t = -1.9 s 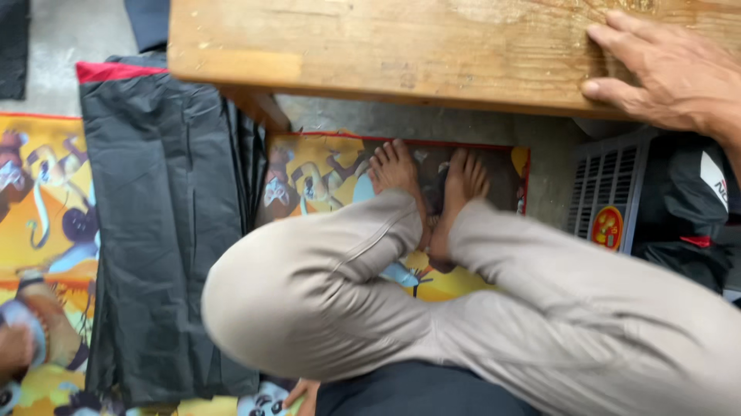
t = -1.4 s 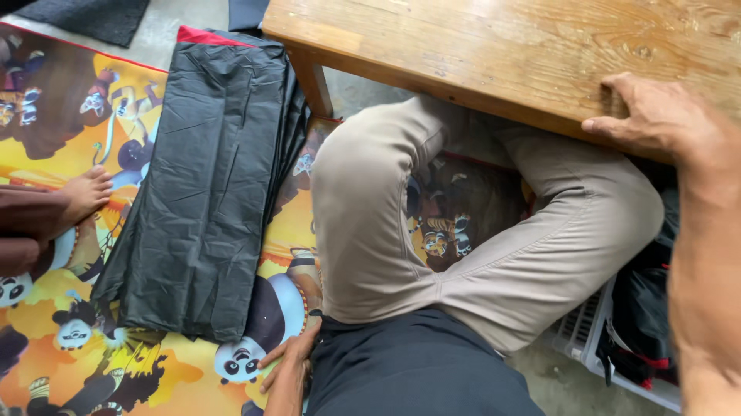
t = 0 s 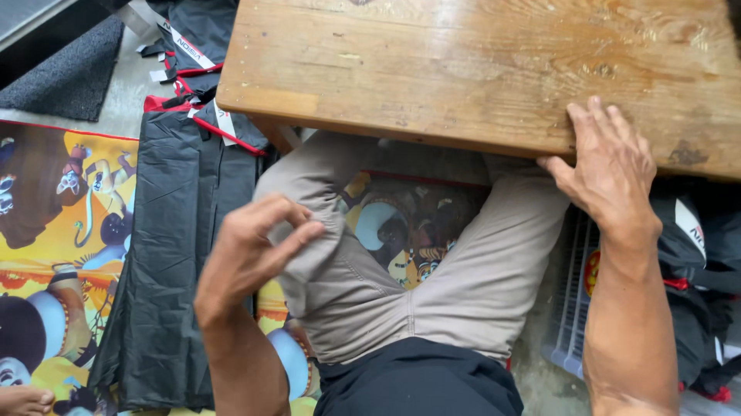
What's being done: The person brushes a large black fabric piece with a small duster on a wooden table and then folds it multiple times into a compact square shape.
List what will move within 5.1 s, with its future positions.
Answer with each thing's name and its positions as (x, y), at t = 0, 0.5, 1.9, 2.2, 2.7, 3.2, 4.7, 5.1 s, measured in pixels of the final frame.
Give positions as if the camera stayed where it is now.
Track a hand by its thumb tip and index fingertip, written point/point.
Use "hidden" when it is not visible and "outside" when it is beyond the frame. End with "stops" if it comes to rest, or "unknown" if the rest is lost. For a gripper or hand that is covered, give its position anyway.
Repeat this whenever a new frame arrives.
black fabric garment with red band and silver stripe: hidden hidden hidden hidden (149, 348) (149, 348) (151, 351) (169, 342)
left hand: (321, 236)/(307, 237) (305, 247)/(302, 244) (352, 165)/(338, 166) (354, 158)/(343, 147) (332, 154)/(332, 153) (292, 157)/(305, 166) (250, 231)/(212, 224) (255, 241)/(241, 232)
right hand: (546, 171)/(574, 113) (544, 169)/(573, 115) (529, 154)/(569, 112) (439, 154)/(432, 133) (374, 213)/(372, 210) (349, 177)/(359, 176) (234, 227)/(226, 185) (216, 212)/(234, 205)

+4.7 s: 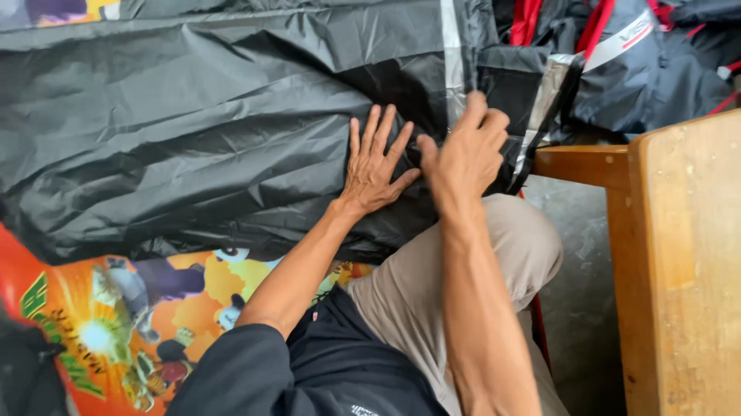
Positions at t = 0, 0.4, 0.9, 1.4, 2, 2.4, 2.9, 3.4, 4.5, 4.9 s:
black fabric garment with red band and silver stripe: (232, 121) (249, 129) (299, 115) (321, 112) (399, 113) (390, 98) (381, 103) (426, 157) (415, 84) (445, 92)
left hand: (422, 179)/(413, 134) (420, 209)/(424, 190) (384, 200)/(379, 196) (344, 152)/(354, 156) (437, 169)/(444, 176) (415, 208)/(411, 231) unknown
right hand: (417, 153)/(470, 120) (428, 123)/(442, 133) (515, 106)/(566, 90) (379, 162)/(407, 179) (419, 147)/(470, 135) (420, 150)/(464, 131) (426, 141)/(469, 130) (426, 108)/(440, 90) (424, 102)/(423, 97) (468, 88)/(459, 93)

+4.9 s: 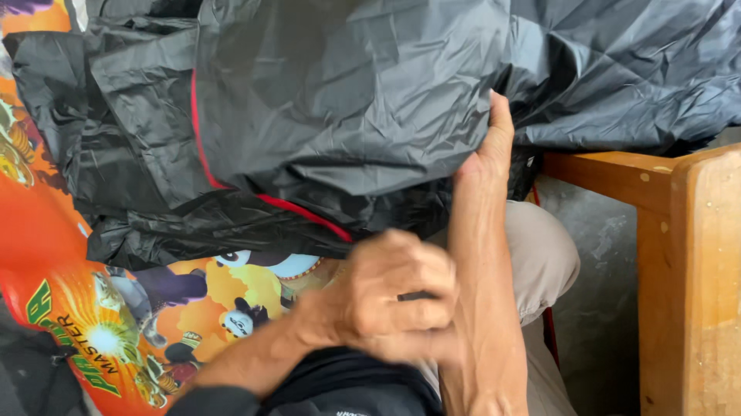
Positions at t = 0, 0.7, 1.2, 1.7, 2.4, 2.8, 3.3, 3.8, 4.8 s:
black fabric garment with red band and silver stripe: (452, 87) (412, 93) (439, 85) (430, 85) (512, 111) outside outside outside outside
left hand: (447, 319)/(448, 304) (229, 111)/(223, 89) (262, 155)/(242, 153) (248, 193)/(280, 159) (201, 173)/(195, 99) outside outside outside outside
right hand: (479, 90)/(468, 96) (491, 112)/(483, 99) (466, 132)/(479, 133) (470, 110)/(482, 120) (574, 244)/(613, 225) outside outside outside outside

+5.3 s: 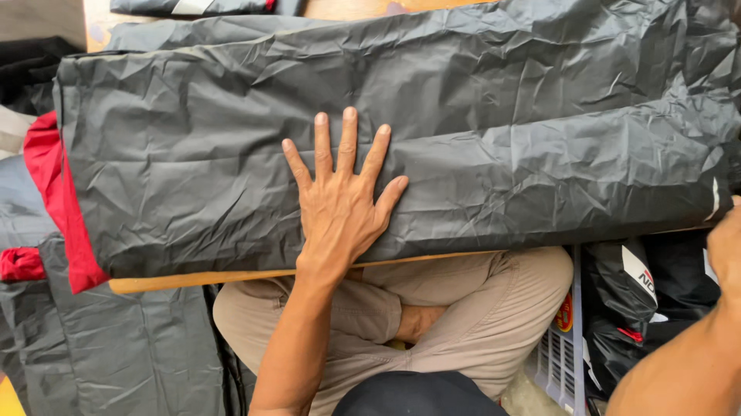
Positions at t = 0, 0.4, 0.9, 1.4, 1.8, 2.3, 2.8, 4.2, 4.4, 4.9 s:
brown feather duster with green floral handle: hidden hidden (448, 145) (506, 153) (481, 135) (432, 153) (414, 176) (272, 196) (82, 233) (207, 200)
left hand: (408, 187)/(390, 135) (410, 187)/(384, 131) (400, 183)/(380, 156) (412, 179)/(388, 130) (409, 178)/(383, 127) (437, 311)/(405, 244) (373, 297)/(384, 255) (266, 319)/(263, 289) (187, 338)/(176, 308) (247, 339)/(247, 307)

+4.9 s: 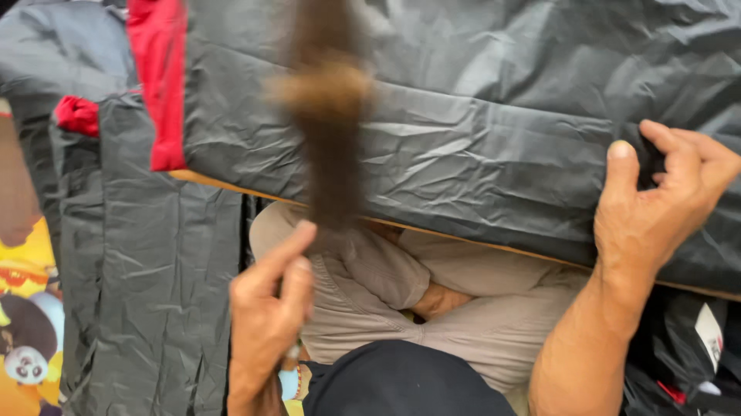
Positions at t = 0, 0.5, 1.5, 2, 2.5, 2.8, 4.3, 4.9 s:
black fabric garment with red band and silver stripe: (475, 104) (475, 104) (507, 91) (497, 128) (483, 121) (501, 127) (493, 109) (493, 109)
brown feather duster with green floral handle: (324, 102) (124, 50) (413, 90) (437, 105) outside outside hidden outside
left hand: (298, 265)/(306, 233) (253, 204)/(160, 183) (295, 198)/(304, 154) (221, 207)/(255, 197) outside outside (478, 154)/(479, 90) (480, 162)/(486, 102)
right hand: (622, 154)/(647, 136) (621, 208)/(678, 176) (658, 250)/(667, 229) outside outside (662, 87)/(705, 31) unknown

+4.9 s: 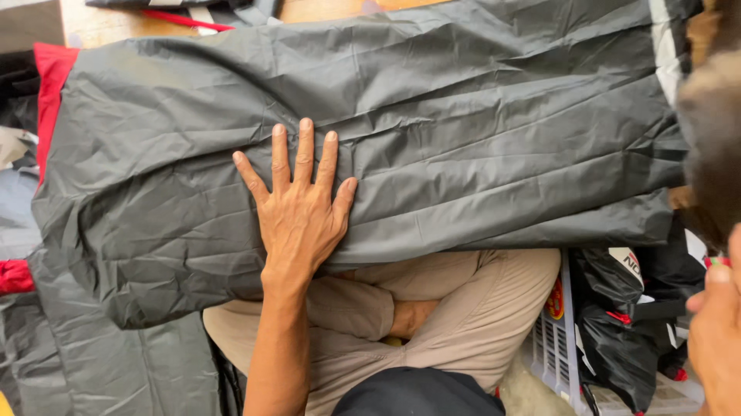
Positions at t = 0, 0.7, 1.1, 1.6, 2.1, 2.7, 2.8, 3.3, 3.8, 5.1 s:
brown feather duster with green floral handle: (714, 127) (405, 119) (109, 192) (282, 194) (29, 285) (20, 287) (19, 315) (79, 264) (224, 133) hidden
left hand: (352, 187)/(332, 142) (426, 244)/(439, 247) (211, 285)/(216, 280) (338, 324)/(351, 314) (227, 352)/(239, 331) (164, 321)/(171, 310) (161, 329)/(168, 323) (208, 333)/(217, 312) (354, 273)/(376, 259) (399, 274)/(358, 207)
right hand: (714, 275)/(729, 242) (507, 186)/(506, 169) (470, 161)/(490, 121) (469, 151)/(489, 122) (470, 160)/(491, 125) (469, 155)/(491, 122) (470, 154)/(491, 122) (472, 156)/(493, 121) (535, 183)/(525, 152) unknown

